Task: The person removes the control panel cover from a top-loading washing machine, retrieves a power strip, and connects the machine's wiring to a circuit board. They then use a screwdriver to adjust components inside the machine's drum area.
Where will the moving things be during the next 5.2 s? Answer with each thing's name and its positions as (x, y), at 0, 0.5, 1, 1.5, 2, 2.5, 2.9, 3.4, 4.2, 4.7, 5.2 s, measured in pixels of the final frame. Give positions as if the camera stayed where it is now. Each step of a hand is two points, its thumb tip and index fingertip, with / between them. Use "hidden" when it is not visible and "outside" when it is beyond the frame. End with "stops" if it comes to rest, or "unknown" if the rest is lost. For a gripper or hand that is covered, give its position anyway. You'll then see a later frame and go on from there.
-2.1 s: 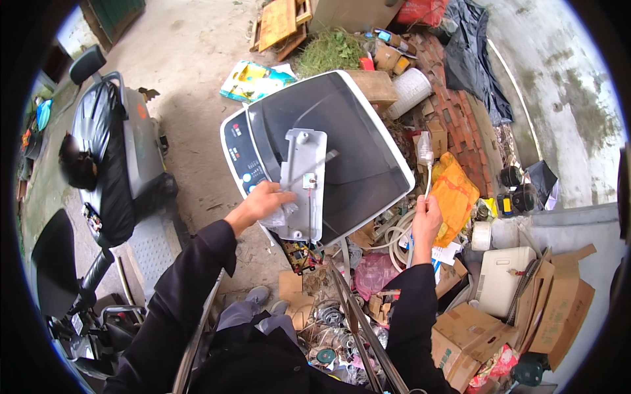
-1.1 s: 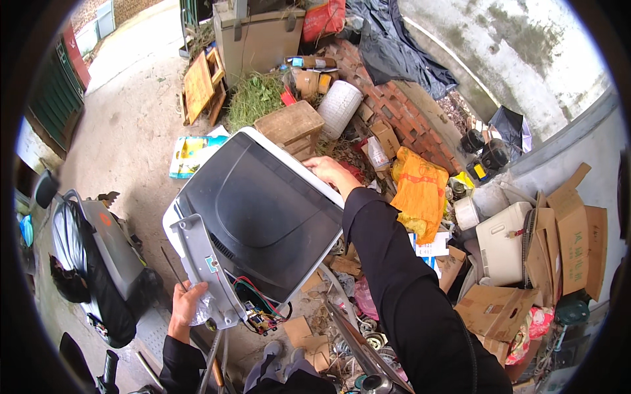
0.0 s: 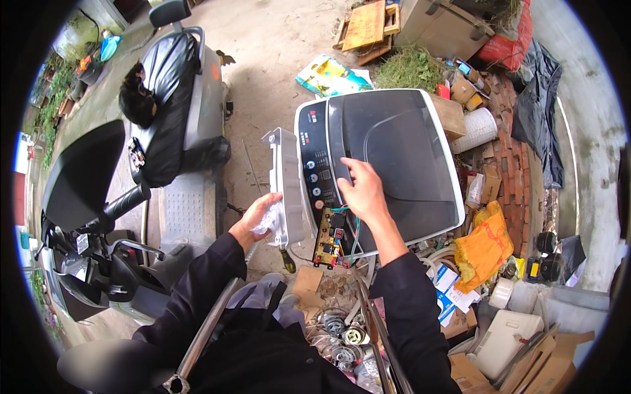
gray plastic panel cover: (286, 187) (301, 167) (311, 169) (312, 167) (312, 169) (297, 161) (297, 147) (360, 101) (540, 130) (534, 110) (519, 70)
washing machine top with dark lid: (383, 167) (380, 170) (382, 172) (385, 173) (385, 175) (387, 175) (385, 169) (425, 153) (500, 196) (497, 181) (497, 182)
circuit board with colored wires: (329, 239) (329, 239) (329, 239) (329, 239) (329, 239) (330, 231) (331, 225) (423, 226) hidden hidden hidden
long screwdriver with yellow-black handle: (264, 205) (281, 193) (287, 186) (281, 171) (282, 173) (269, 180) (268, 162) (304, 87) (445, 149) (445, 130) (453, 94)
clear bubble wrap bag: (268, 220) (284, 200) (294, 201) (294, 199) (293, 199) (275, 197) (279, 184) (325, 152) (491, 117) (481, 99) (481, 108)
left hand: (281, 193)/(291, 197) (296, 174)/(309, 179) (305, 176)/(313, 181) (304, 172)/(312, 176) (306, 172)/(315, 178) (288, 166)/(303, 169) (291, 153)/(309, 155) (342, 105)/(360, 114) (513, 71)/(522, 94) (503, 62)/(512, 81) (497, 64)/(499, 84)
right hand: (347, 179)/(352, 158) (432, 220)/(433, 219) (431, 220)/(422, 220) (438, 226)/(419, 228) (429, 223)/(413, 223) (440, 220)/(420, 222) (441, 224)/(423, 219) (470, 226)/(450, 214) (464, 236)/(474, 230) (488, 226)/(513, 219) (498, 226)/(516, 223)

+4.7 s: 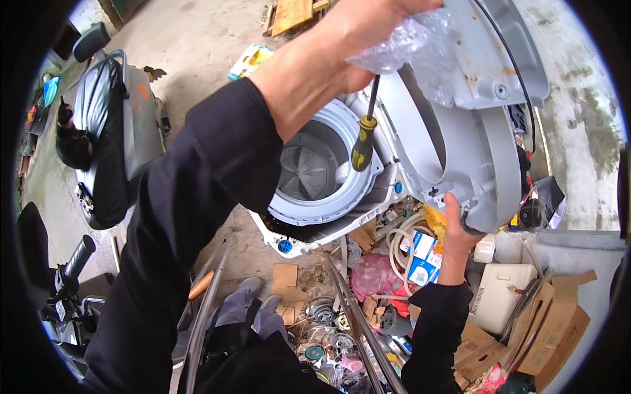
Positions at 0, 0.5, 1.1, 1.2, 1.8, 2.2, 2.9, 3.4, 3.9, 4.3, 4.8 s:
gray plastic panel cover: (488, 54) (450, 13) (446, 34) (429, 40) (445, 38) (445, 39) (464, 43) (532, 125) (501, 261) (416, 229) (374, 199)
washing machine top with dark lid: (454, 143) (455, 144) (434, 140) (424, 149) (440, 147) (436, 138) (447, 131) (446, 122) (452, 124) (454, 141) (449, 145)
circuit board with colored wires: hidden hidden (501, 178) (498, 182) (525, 198) (495, 179) (548, 198) (522, 250) (438, 272) (380, 240) (360, 194)
long screwdriver with yellow-black handle: (374, 98) (371, 51) (382, 35) (366, 41) (381, 48) (381, 34) (405, 35) (402, 53) (405, 73) (382, 106) (371, 90)
clear bubble wrap bag: (414, 51) (414, 62) (402, 83) (366, 98) (399, 86) (396, 83) (415, 93) (433, 83) (451, 85) (463, 85) (445, 85)
left hand: (436, 1)/(453, 23) (427, 2)/(434, 28) (428, 30)/(422, 46) (412, 36)/(408, 48) (430, 29)/(429, 49) (436, 36)/(432, 53) (465, 57)/(451, 67) (457, 39)/(463, 56) (477, 48)/(479, 61) (485, 43)/(487, 61) (483, 49)/(484, 66)
right hand: (453, 195)/(481, 182) (464, 192)/(485, 184) (430, 206)/(472, 186) (429, 204)/(472, 183) (489, 232)/(499, 197) (484, 204)/(471, 153) (501, 183)/(523, 132) (537, 226)/(545, 220) (466, 282)/(464, 265) (420, 256)/(407, 245) (399, 203)/(381, 190)

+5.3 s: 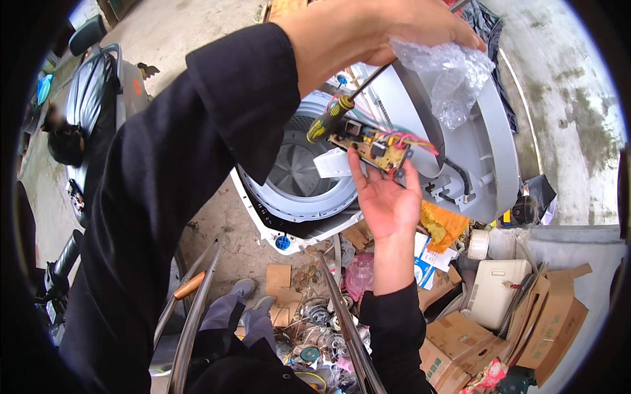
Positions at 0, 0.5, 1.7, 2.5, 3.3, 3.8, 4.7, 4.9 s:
gray plastic panel cover: (333, 164) (326, 181) (330, 178) stops
washing machine top with dark lid: (454, 133) (451, 138) (456, 141) (452, 94) (428, 81) stops
circuit board with colored wires: (373, 146) (364, 181) (366, 212) (372, 197) stops
long screwdriver with yellow-black handle: (375, 77) (378, 85) (376, 87) (326, 87) (299, 93) (328, 88) (387, 81) (388, 80)
clear bubble wrap bag: (449, 77) (446, 82) (440, 87) (384, 82) (345, 81) (335, 59) (350, 131) (351, 136)
left hand: (481, 48)/(469, 58) (479, 46)/(475, 59) (470, 46)/(475, 58) (417, 31)/(427, 42) (323, 53)/(341, 61) (263, 22)/(339, 39) (345, 96)/(354, 105) (330, 114)/(336, 116)
right hand: (405, 159)/(382, 143) (387, 194)/(373, 182) (359, 216)/(355, 211) (422, 89)/(419, 69) (350, 152)/(359, 136) (367, 137)/(359, 108) (381, 112)/(386, 122) (383, 109)/(387, 119)

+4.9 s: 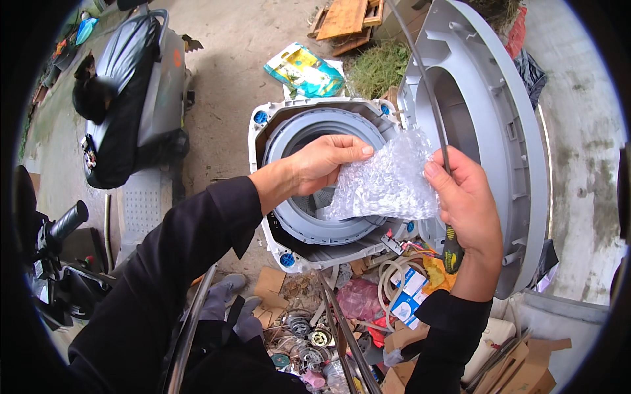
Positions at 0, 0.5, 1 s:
long screwdriver with yellow-black handle: (441, 138) (429, 140) (420, 137)
left hand: (371, 152)/(375, 154) (393, 170)/(384, 159) (391, 168)/(392, 149)
right hand: (427, 167)/(428, 178) (407, 182)/(413, 175) (412, 173)/(413, 169)

